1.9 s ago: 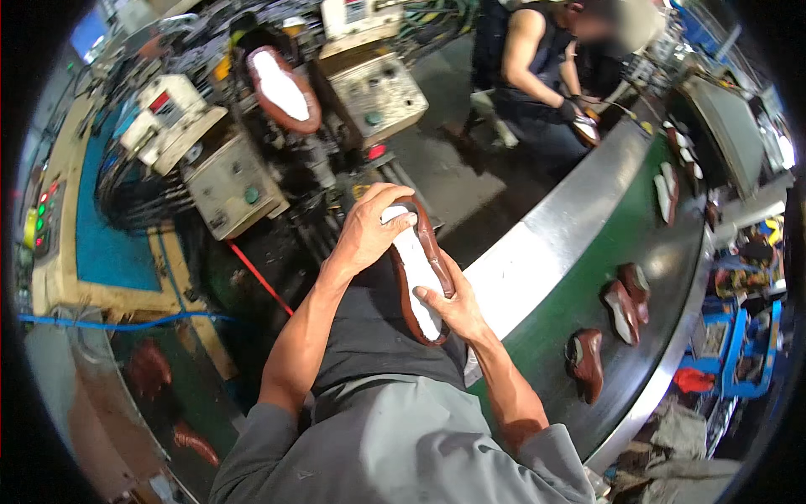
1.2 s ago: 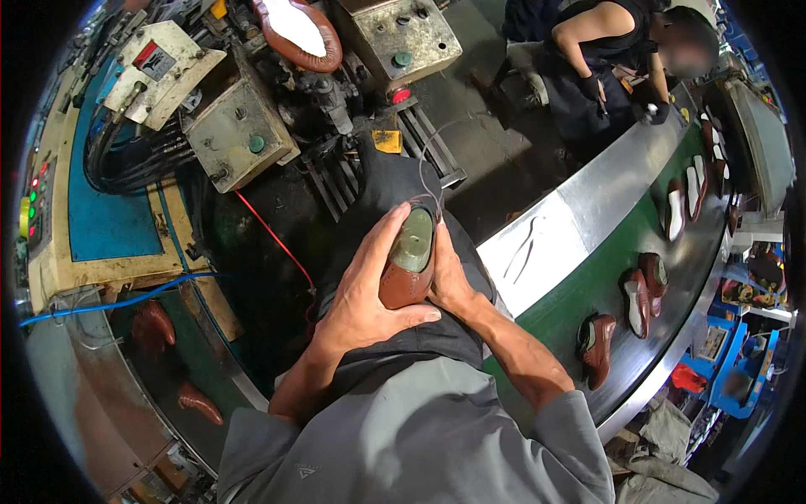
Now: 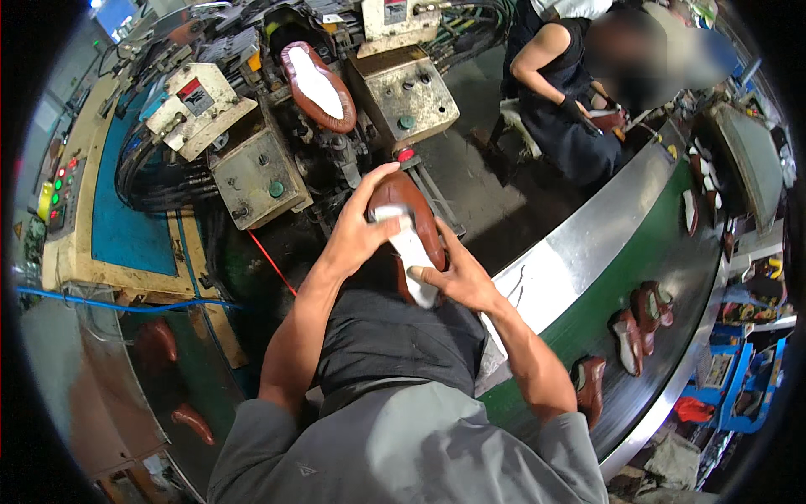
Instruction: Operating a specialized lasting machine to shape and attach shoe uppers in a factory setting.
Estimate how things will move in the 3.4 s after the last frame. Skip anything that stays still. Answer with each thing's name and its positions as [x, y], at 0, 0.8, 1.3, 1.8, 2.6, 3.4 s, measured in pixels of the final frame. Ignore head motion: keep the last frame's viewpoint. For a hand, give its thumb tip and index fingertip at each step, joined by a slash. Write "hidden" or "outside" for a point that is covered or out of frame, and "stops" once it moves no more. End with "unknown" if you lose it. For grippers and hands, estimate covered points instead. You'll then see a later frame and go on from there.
brown leather shoe on last: [408, 237] [435, 216] [331, 57] [310, 69] [294, 44] [295, 43]
brown leather shoe on last: [317, 86] [317, 86] [283, 113] [248, 201] [285, 215] [296, 200]
left hand: [410, 222]/[398, 169] [304, 123]/[288, 124] [271, 116]/[293, 101] [225, 221]/[282, 193] [261, 223]/[304, 217] [289, 212]/[291, 198]
right hand: [415, 279]/[433, 225] [439, 273]/[433, 238] [347, 115]/[334, 79] [322, 120]/[308, 90] [290, 90]/[288, 53] [277, 136]/[296, 114]

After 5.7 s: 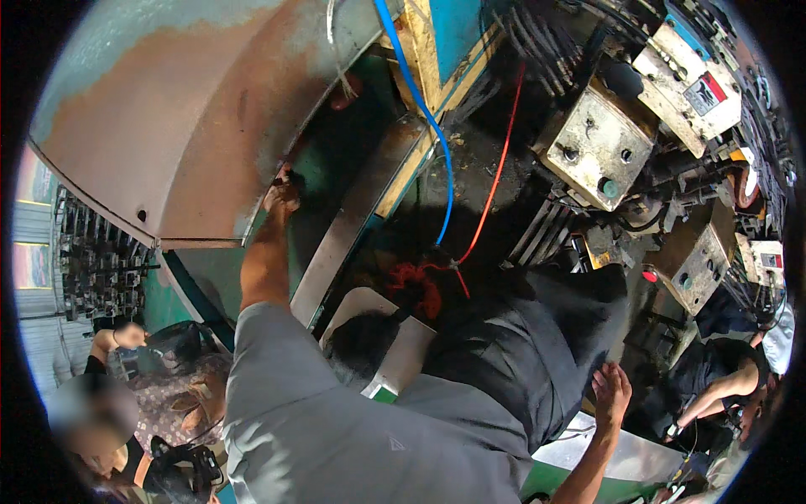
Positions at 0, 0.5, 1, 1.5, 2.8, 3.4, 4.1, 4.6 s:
brown leather shoe on last: [746, 184] [746, 184] [746, 184] [746, 184] [746, 184] [746, 184] [746, 184] [717, 205]
brown leather shoe on last: [285, 186] [244, 163] stops
brown leather shoe on last: hidden hidden [488, 479] [460, 484] [582, 372] [590, 370] [594, 354] [739, 298]
left hand: [280, 188]/[294, 162] [358, 188]/[354, 179] [559, 390]/[562, 390] [561, 385]/[566, 387] [612, 330]/[629, 318] [612, 316]/[614, 307] [604, 301]/[601, 293] [711, 199]/[704, 172]
right hand: [618, 369]/[614, 362] [589, 388]/[584, 380] [536, 469]/[538, 468] [445, 488]/[458, 492] [552, 382]/[576, 363] [534, 398]/[569, 377] [545, 394]/[571, 369] [678, 328]/[710, 300]

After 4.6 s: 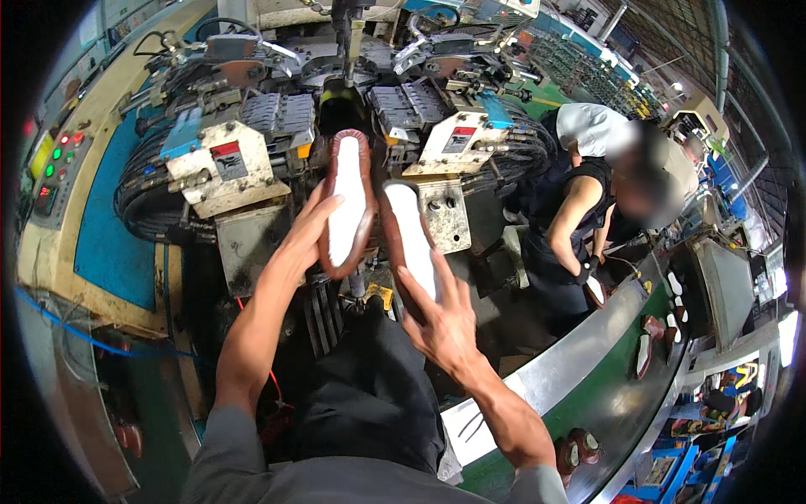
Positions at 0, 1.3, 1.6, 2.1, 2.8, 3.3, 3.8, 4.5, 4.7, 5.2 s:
brown leather shoe on last: [346, 202] [293, 363] [315, 325] [329, 303] [395, 389] [415, 415] [404, 419] [401, 421] [377, 424] [185, 422]
brown leather shoe on last: [411, 246] [343, 151] [342, 124] [345, 111] [352, 146] stops
metal lasting pliers: [472, 425] [472, 425] [472, 425] [472, 425] [481, 414] [487, 407] [499, 413] [462, 364] [423, 380] [434, 384]
left hand: [344, 200]/[340, 180] [275, 371]/[284, 337] [302, 352]/[297, 317] [331, 347]/[303, 300] [372, 415]/[356, 367] [387, 420]/[379, 376] [384, 417]/[373, 374] [386, 415]/[376, 374] [375, 413]/[371, 377] [201, 407]/[172, 395]
right hand: [413, 316]/[405, 272] [340, 201]/[338, 171] [335, 158]/[333, 128] [335, 147]/[336, 115] [440, 364]/[441, 348] [467, 418]/[485, 413] [488, 416]/[487, 419] [442, 383]/[452, 375] [429, 397]/[437, 389] [435, 395]/[437, 389]

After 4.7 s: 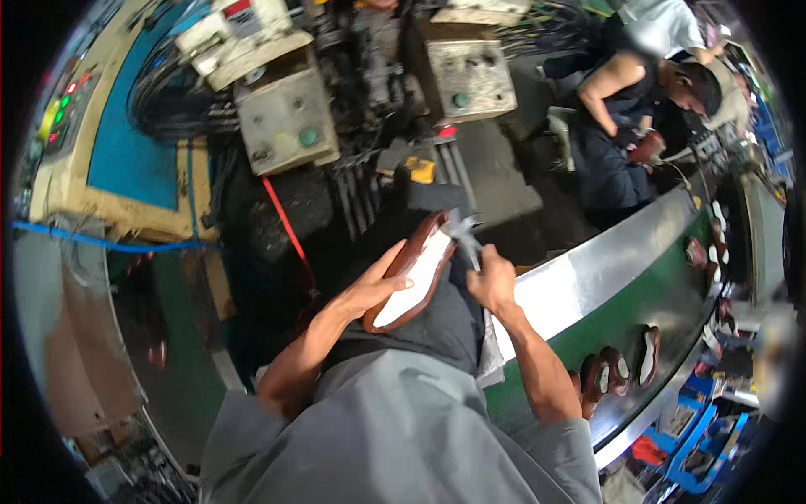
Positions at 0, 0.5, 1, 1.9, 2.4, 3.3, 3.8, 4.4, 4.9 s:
brown leather shoe on last: [411, 273] [192, 319] [152, 330] [141, 327] hidden hidden hidden hidden hidden
brown leather shoe on last: outside outside outside outside [382, 60] [440, 273] [446, 275] [234, 291] [172, 315]
metal lasting pliers: [467, 243] [480, 250] [482, 247] [471, 252] [499, 281] [560, 212] [471, 232] [495, 257] [520, 264]
left hand: [412, 283]/[408, 244] [226, 308]/[198, 302] [180, 348]/[166, 328] [286, 133]/[288, 131] [360, 49]/[381, 56] [432, 269]/[428, 243] [448, 267]/[439, 235] [240, 279]/[220, 265] [197, 332]/[184, 313]
right hand: [474, 270]/[482, 261] [481, 270]/[483, 264] [483, 267]/[483, 265] [458, 277]/[463, 274] [476, 305]/[481, 301] [519, 233]/[524, 229] [473, 264]/[481, 250] [486, 272]/[486, 270] [514, 284]/[514, 282]

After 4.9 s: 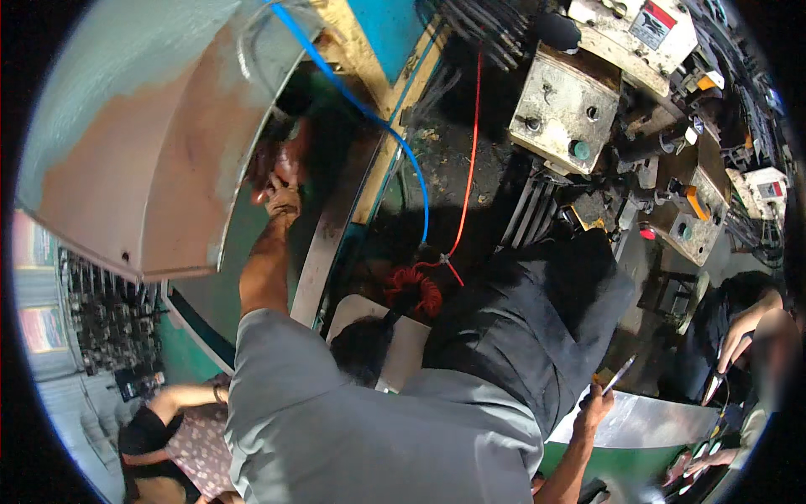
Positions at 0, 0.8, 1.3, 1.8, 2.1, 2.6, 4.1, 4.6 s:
brown leather shoe on last: [280, 166] [270, 146] stops
brown leather shoe on last: [550, 496] [550, 496] [523, 482] [629, 475] [663, 426] [649, 413] [627, 338] [624, 321]
metal lasting pliers: [616, 377] [580, 434] stops
left hand: [288, 196]/[289, 170] [394, 167]/[396, 156] [570, 265]/[578, 259] [623, 410]/[645, 413] [625, 356]/[655, 350] [574, 410]/[639, 356] [614, 267]/[618, 254] [607, 254]/[605, 254]
right hand: [594, 383]/[594, 380] [546, 440]/[555, 447] [496, 468]/[505, 480] [572, 423]/[584, 413] [580, 381]/[624, 361] [561, 349]/[616, 342] [566, 367]/[586, 338] [573, 366]/[591, 334]

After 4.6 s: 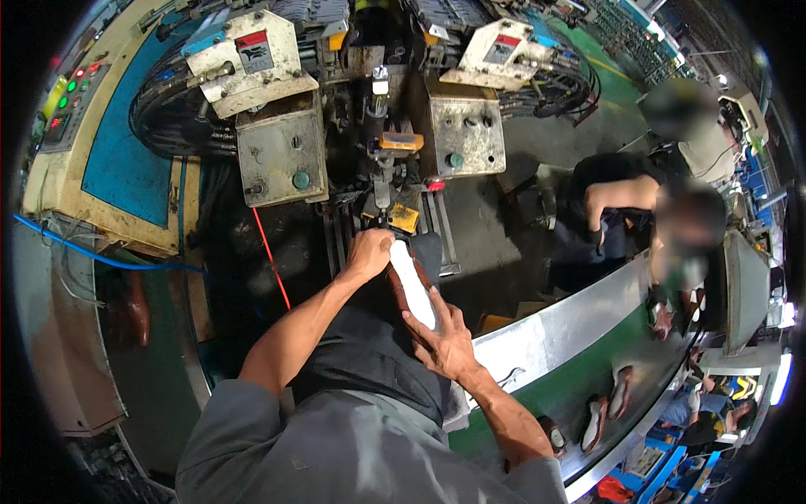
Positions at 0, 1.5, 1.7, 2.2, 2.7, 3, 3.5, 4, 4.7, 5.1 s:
brown leather shoe on last: [412, 287] [379, 45] [377, 23] [373, 4] [391, 36] [391, 36] [391, 36] [391, 36] [391, 36] hidden
brown leather shoe on last: [552, 436] [552, 436] [552, 436] [552, 436] [552, 436] [521, 450] [520, 440] [517, 390] [453, 341] [434, 358]
left hand: [389, 239]/[391, 240] [201, 121]/[205, 106] [198, 123]/[203, 107] [191, 128]/[197, 117] [196, 113]/[198, 102] [184, 100]/[181, 91] [282, 175]/[295, 155] [508, 339]/[524, 306] [406, 325]/[432, 289] [422, 387]/[441, 317]
right hand: [422, 346]/[405, 314] [375, 100]/[370, 61] [370, 59]/[367, 33] [361, 37]/[363, 17] [429, 271]/[435, 246] [503, 464]/[518, 461] [494, 449]/[511, 452] [515, 389]/[493, 368] [410, 354]/[445, 306] [393, 346]/[438, 304]

